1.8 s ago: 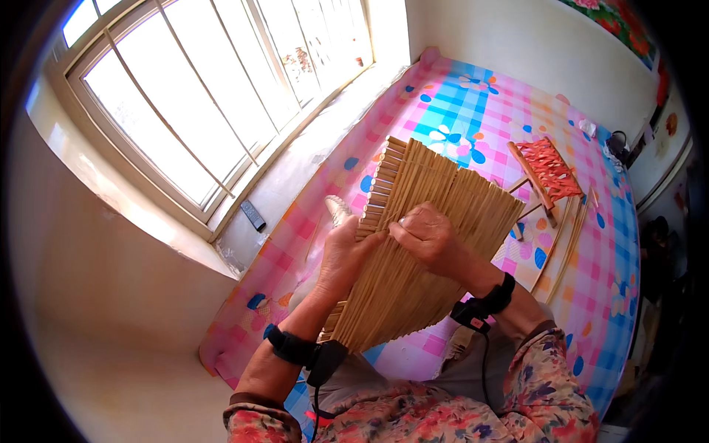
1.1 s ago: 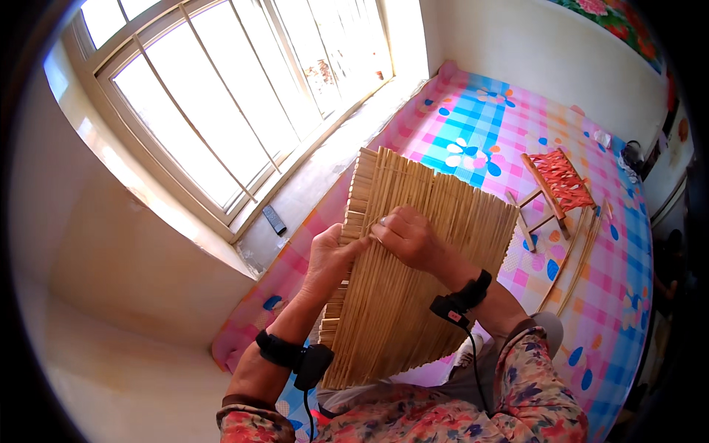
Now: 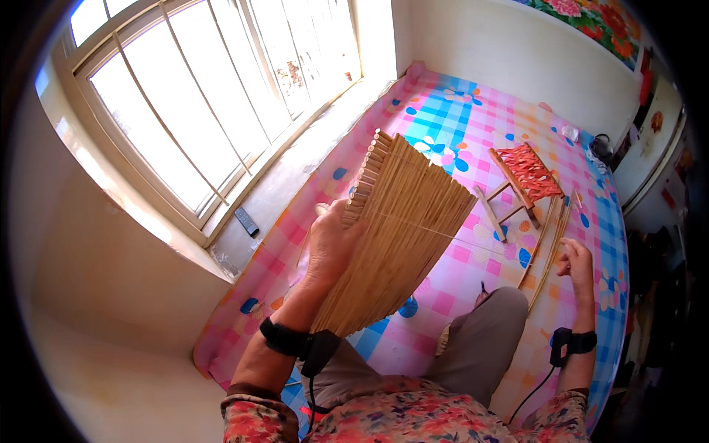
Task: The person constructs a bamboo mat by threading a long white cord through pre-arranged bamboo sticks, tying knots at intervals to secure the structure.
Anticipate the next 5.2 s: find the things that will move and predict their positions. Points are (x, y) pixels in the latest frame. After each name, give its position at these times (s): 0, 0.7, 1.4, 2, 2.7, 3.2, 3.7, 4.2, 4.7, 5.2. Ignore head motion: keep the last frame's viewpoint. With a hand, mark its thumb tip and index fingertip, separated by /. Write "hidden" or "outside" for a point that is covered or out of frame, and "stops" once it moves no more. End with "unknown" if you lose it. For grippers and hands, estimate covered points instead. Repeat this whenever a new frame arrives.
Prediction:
bamboo stick mat: (392, 230) (402, 233) (402, 233) (390, 240) (386, 248) (366, 256) (334, 262) (310, 283) (316, 284) (332, 290)
long white cord: (465, 243) (381, 234) hidden hidden (379, 208) (357, 230) (310, 258) (279, 277) (280, 284) (284, 282)
left hand: (363, 221)/(353, 207) (373, 226)/(374, 208) (370, 221)/(369, 208) (363, 218)/(361, 205) (358, 212)/(355, 203) (338, 227)/(334, 215) (291, 227)/(289, 219) (257, 247)/(260, 243) (264, 262)/(263, 256) (289, 302)/(274, 290)
right hand: (565, 245)/(561, 247) (382, 243)/(384, 249) (382, 230)/(377, 239) (366, 248)/(370, 247) (388, 216)/(380, 228) (366, 223)/(360, 240) (326, 286)/(323, 299) (293, 304)/(293, 315) (296, 308)/(294, 321) (298, 311)/(296, 324)

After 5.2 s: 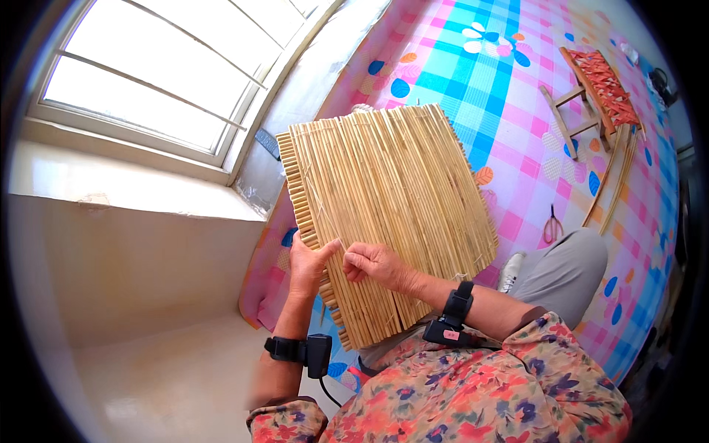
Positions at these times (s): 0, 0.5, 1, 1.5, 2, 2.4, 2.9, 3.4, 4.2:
long white cord: (326, 219) (333, 210) (364, 222) (350, 216) (338, 208) (336, 200) (329, 200) (373, 233) (364, 219)
left hand: (336, 240)/(316, 225) (338, 234)/(321, 224) (334, 232)/(320, 222) (335, 237)/(321, 224) (371, 258)/(374, 242) (377, 257)/(378, 252) (377, 260)/(384, 243) (348, 223)/(348, 195) (319, 216)/(319, 213)
right hand: (347, 255)/(345, 268) (355, 253)/(354, 262) (389, 246)/(388, 259) (369, 257)/(369, 270) (372, 256)/(372, 268) (367, 265)/(365, 270) (395, 248)/(388, 231) (406, 230)/(400, 223) (403, 234)/(406, 238)

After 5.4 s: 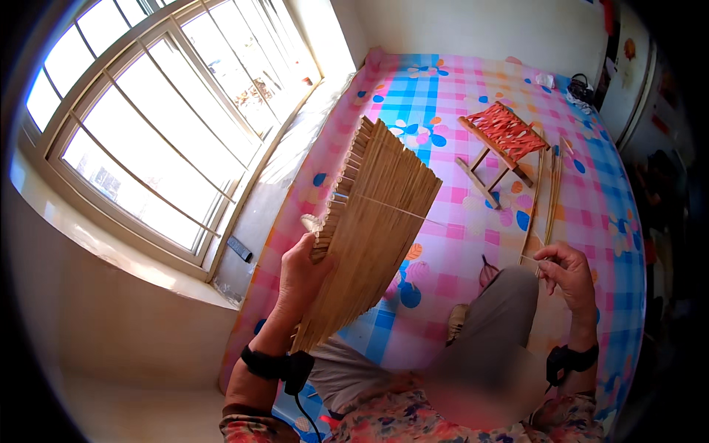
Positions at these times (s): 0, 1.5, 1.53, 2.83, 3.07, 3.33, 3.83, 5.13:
bamboo stick mat: (363, 233) (375, 235) (375, 233) (407, 244) (408, 243) (409, 241) (408, 241) (423, 241)
long white cord: (443, 225) (480, 224) (483, 221) hidden hidden hidden hidden hidden
left hand: (333, 255)/(323, 241) (328, 237)/(327, 211) (328, 237)/(327, 211) (371, 257)/(366, 219) (367, 255)/(363, 213) (366, 255)/(363, 215) (361, 260)/(357, 219) (385, 270)/(381, 236)
right hand: (547, 263)/(542, 260) (606, 269)/(604, 270) (610, 264)/(607, 265) (404, 243)/(403, 235) (401, 241)/(403, 234) (400, 242)/(401, 234) (400, 243)/(401, 234) (423, 259)/(422, 251)

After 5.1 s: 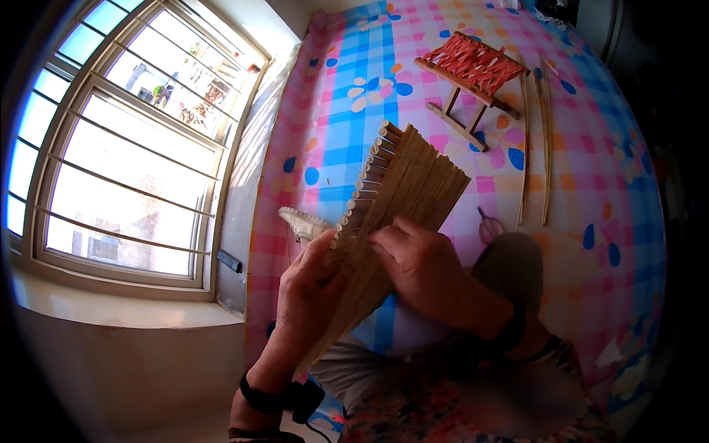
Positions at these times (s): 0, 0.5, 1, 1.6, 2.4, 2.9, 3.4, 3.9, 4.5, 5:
bamboo stick mat: (385, 227) (414, 236) (423, 292) (445, 307) (446, 276) (470, 254) (433, 268) (402, 262) (386, 247) (383, 235)
long white cord: hidden (434, 269) (486, 302) (486, 306) (486, 312) (504, 301) (485, 268) (463, 254) (398, 235) (386, 222)
long metal needle: hidden (418, 253) (482, 293) (486, 292) (491, 289) (532, 269) (452, 185) (418, 164) (400, 234) (393, 228)
left hand: (346, 272)/(333, 234) (381, 278)/(375, 233) (425, 328)/(433, 286) (456, 374)/(470, 330) (459, 309)/(468, 268) (449, 280)/(467, 237) (430, 289)/(436, 248) (405, 262)/(401, 235) (368, 242)/(360, 211) (365, 231)/(357, 201)
right hand: (385, 253)/(381, 245) (439, 268)/(432, 252) (495, 312)/(487, 305) (528, 347)/(526, 346) (503, 313)/(503, 297) (535, 275)/(538, 272) (473, 195)/(477, 187) (451, 179)/(455, 173) (418, 252)/(414, 240) (418, 245)/(407, 227)

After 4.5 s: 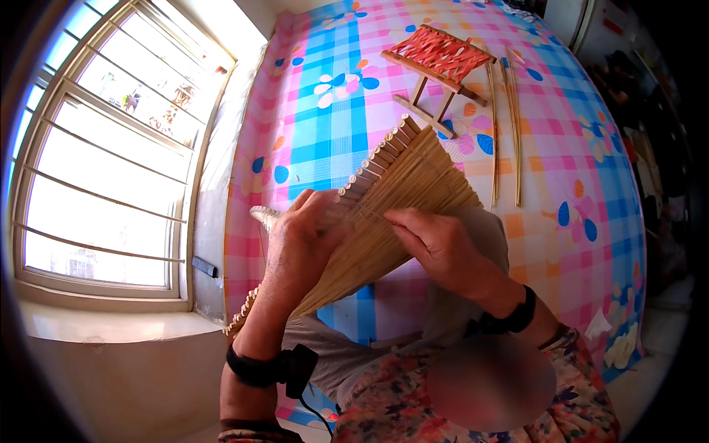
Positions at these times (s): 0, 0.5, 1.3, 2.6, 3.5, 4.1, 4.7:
bamboo stick mat: (363, 230) (359, 219) (361, 218) (352, 219) (352, 221) (363, 230) (363, 233)
long white cord: (374, 217) (361, 205) (358, 210) hidden hidden hidden hidden
left hand: (344, 227)/(334, 196) (340, 217)/(329, 187) (341, 217)/(331, 187) (325, 218)/(321, 189) (333, 219)/(323, 188) (352, 226)/(344, 198) (347, 227)/(337, 198)
right hand: (396, 232)/(391, 220) (395, 226)/(383, 209) (389, 226)/(380, 212) (367, 223)/(349, 206) (373, 226)/(354, 208) (392, 235)/(378, 218) (388, 232)/(368, 215)

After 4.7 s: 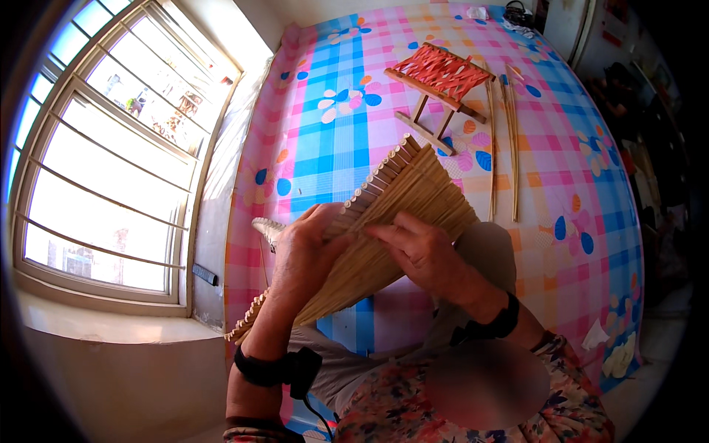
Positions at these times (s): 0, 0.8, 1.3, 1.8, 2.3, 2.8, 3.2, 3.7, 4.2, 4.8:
bamboo stick mat: (366, 244) (362, 244) (360, 244) (359, 248) (356, 247) (353, 245) (354, 248) (355, 252) (379, 271) (386, 284)
right hand: (389, 244)/(371, 227) (386, 247)/(370, 231) (388, 249)/(367, 231) (391, 253)/(370, 236) (382, 250)/(363, 234) (374, 243)/(360, 229) (377, 243)/(359, 229) (387, 252)/(371, 236) (425, 265)/(418, 252) (456, 290)/(450, 277)

